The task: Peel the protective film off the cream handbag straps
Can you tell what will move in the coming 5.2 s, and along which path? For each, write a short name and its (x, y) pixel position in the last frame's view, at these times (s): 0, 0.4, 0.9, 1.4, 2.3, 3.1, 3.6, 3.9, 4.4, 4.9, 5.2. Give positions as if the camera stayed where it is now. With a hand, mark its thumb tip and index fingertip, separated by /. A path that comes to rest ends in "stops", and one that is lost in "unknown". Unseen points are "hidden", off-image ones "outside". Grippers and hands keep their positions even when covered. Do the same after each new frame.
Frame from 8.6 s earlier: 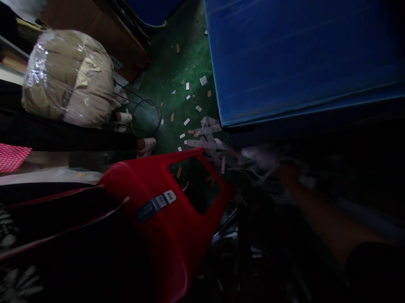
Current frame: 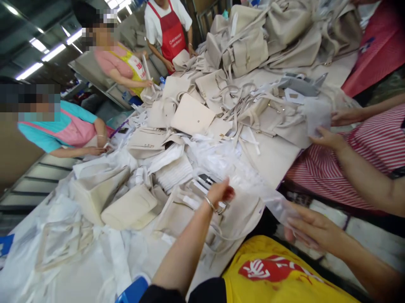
translucent film sleeve: hidden (265, 238) (240, 252) (244, 271) (271, 259) (268, 224) (268, 226) (275, 231) outside outside outside
cream handbag strap: (218, 236) (218, 236) (218, 236) (218, 236) (222, 242) (230, 243) (208, 271) (224, 251) (221, 260) (209, 264) (216, 262)
left hand: (220, 172)/(229, 185) (229, 208)/(234, 205) (247, 265)/(251, 266) (242, 271)/(244, 271) (224, 251)/(225, 255) (213, 281)/(213, 266) outside/(191, 287) outside/(210, 291) (209, 287)/(214, 281) (189, 288)/(203, 271) (199, 282)/(205, 281)

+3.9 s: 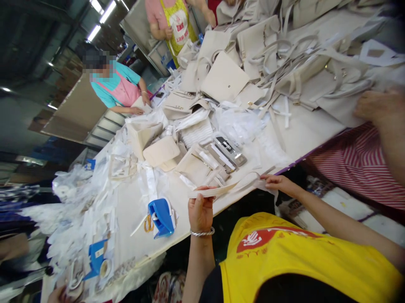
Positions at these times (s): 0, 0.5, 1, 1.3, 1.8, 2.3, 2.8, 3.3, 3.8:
translucent film sleeve: (271, 189) (243, 219) (232, 225) (241, 221) (247, 224) (244, 219) (236, 214) (250, 216) (245, 215)
cream handbag strap: (221, 190) (217, 188) (210, 193) (216, 194) (214, 194) (213, 194) (209, 189) (217, 189) (216, 190)
left hand: (199, 195)/(203, 189) (203, 187)/(207, 187) (191, 195)/(202, 192) (198, 195)/(202, 197) (190, 195)/(195, 195) (192, 195)/(197, 196) (212, 199)/(219, 201) (191, 188)/(197, 189) (198, 189)/(204, 191)
right hand: (266, 186)/(267, 187) (247, 219)/(246, 218) (231, 225)/(235, 223) (239, 222)/(244, 220) (247, 223)/(251, 224) (243, 220)/(248, 221) (237, 216)/(239, 216) (249, 215)/(251, 219) (245, 216)/(248, 220)

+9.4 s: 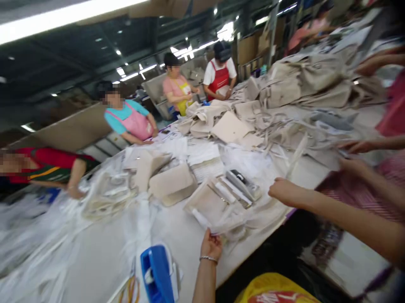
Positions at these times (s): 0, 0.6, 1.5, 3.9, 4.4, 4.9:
cream handbag strap: (269, 221) (269, 221) (269, 221) hidden hidden (249, 230)
right hand: (272, 197)/(275, 201) (211, 179)/(206, 174) (296, 176)/(295, 179) unknown

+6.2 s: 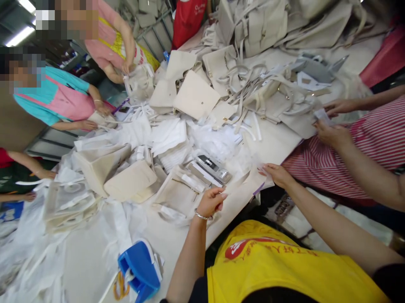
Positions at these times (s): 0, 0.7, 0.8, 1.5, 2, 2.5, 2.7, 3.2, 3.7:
cream handbag strap: (237, 185) (231, 215) (226, 209) (241, 220) (222, 228) (248, 224) (246, 221) (243, 228) (245, 241)
translucent film sleeve: (259, 173) (260, 189) (260, 188) (222, 242) (286, 226) (283, 236) (279, 233) (261, 239) (289, 246)
left hand: (225, 195)/(227, 195) (205, 244)/(208, 244) (196, 240)/(198, 242) (251, 219)/(254, 216) (233, 215)/(232, 220) (237, 226)/(232, 230) (234, 223)/(230, 227) (251, 246)/(250, 221) (229, 244)/(227, 244)
right hand: (261, 168)/(262, 168) (258, 170)/(257, 169) (261, 165)/(260, 165) (229, 244)/(229, 247) (305, 234)/(298, 235) (297, 244)/(287, 238) (294, 243)/(285, 238) (265, 241)/(258, 235) (301, 252)/(298, 252)

